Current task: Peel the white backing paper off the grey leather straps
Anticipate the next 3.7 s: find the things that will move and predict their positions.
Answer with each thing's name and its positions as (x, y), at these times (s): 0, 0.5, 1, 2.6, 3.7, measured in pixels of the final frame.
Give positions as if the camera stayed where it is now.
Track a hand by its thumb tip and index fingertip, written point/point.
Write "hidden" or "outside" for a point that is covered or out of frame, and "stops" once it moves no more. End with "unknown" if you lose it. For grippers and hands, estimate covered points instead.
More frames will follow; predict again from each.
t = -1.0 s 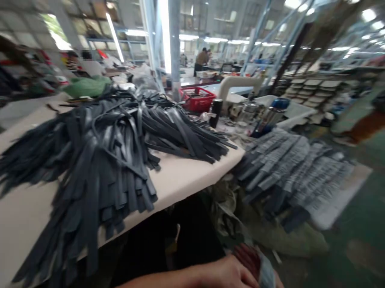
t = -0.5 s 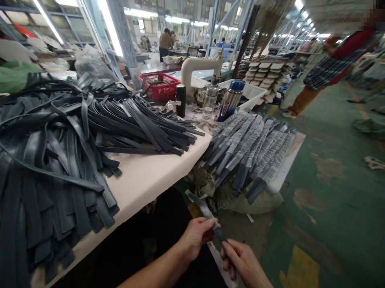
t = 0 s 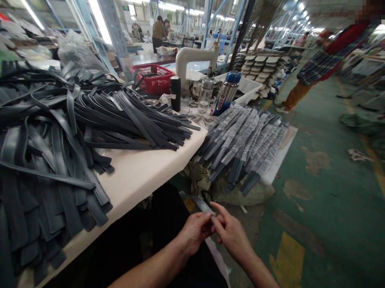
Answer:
grey leather strap: (212, 214) (211, 213) (219, 235) (213, 228) (217, 215)
translucent white strip: (218, 258) (217, 257) (213, 253) (215, 250) (223, 260)
left hand: (209, 209)/(212, 214) (209, 209)/(212, 214) (201, 203)/(205, 206) (200, 195)/(202, 192) (217, 230)/(221, 236)
right hand: (214, 219)/(212, 206) (213, 217)/(208, 204) (228, 247)/(215, 240) (240, 269)/(244, 285) (228, 189)/(219, 190)

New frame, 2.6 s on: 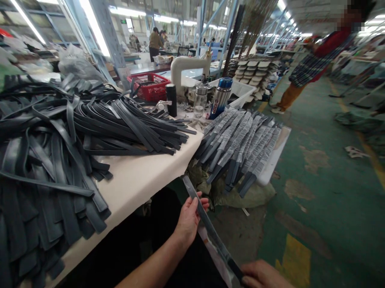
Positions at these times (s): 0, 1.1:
grey leather strap: (212, 230) (213, 216)
translucent white strip: (214, 252) (221, 261)
left hand: (198, 197)/(200, 194) (214, 231)/(219, 238)
right hand: (240, 271)/(244, 287) (221, 190)/(213, 190)

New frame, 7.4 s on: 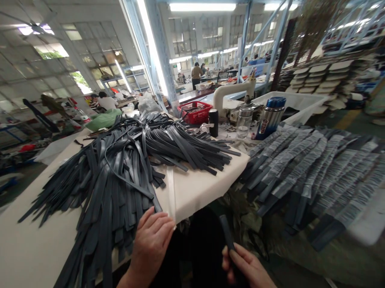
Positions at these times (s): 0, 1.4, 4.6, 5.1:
grey leather strap: hidden (230, 261) outside (248, 274)
translucent white strip: (171, 196) (186, 220) (225, 229) (219, 215)
left hand: (173, 225)/(179, 226) (200, 239)/(200, 248) unknown

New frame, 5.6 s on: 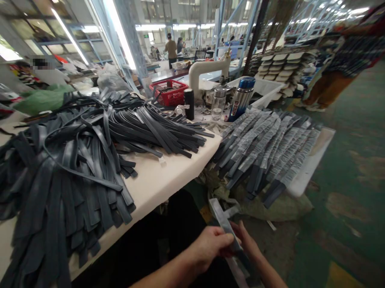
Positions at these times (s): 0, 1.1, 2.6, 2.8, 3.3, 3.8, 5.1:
grey leather strap: (233, 240) (236, 234) (239, 242) (233, 235) (235, 242) (232, 242) (235, 227)
translucent white strip: (223, 222) (237, 266) (239, 274) (240, 276) (237, 266) (236, 260) (243, 265)
left hand: (237, 239)/(241, 247) (225, 216)/(227, 220) (224, 218)/(227, 222) (224, 221)/(228, 226) (218, 211)/(224, 211) (224, 210)/(228, 211) (241, 230)/(242, 221)
right hand: (243, 223)/(224, 230) (240, 237)/(233, 222) (252, 257)/(240, 250) (239, 244)/(230, 238) (251, 262)/(252, 276) unknown

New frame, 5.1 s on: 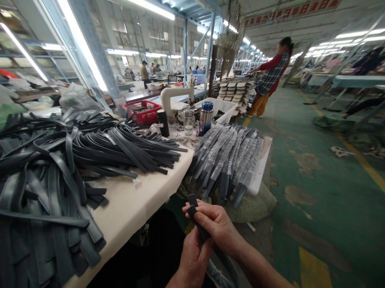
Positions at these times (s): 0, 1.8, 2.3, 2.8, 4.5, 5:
grey leather strap: (206, 234) hidden (281, 204) (219, 156) hidden hidden
translucent white strip: (217, 270) hidden (242, 217) (222, 154) hidden hidden
translucent white strip: hidden hidden hidden hidden (135, 175) (150, 218)

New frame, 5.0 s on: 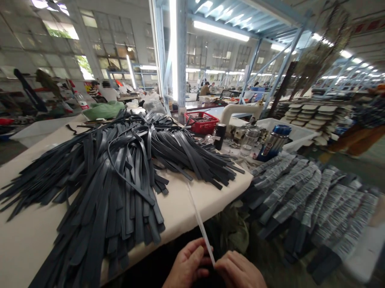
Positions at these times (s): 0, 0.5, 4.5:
translucent white strip: (202, 228) (214, 265) (210, 243)
left hand: (202, 245)/(207, 241) (216, 261)/(215, 262) (221, 258)/(219, 258)
right hand: (218, 268)/(215, 277) outside outside

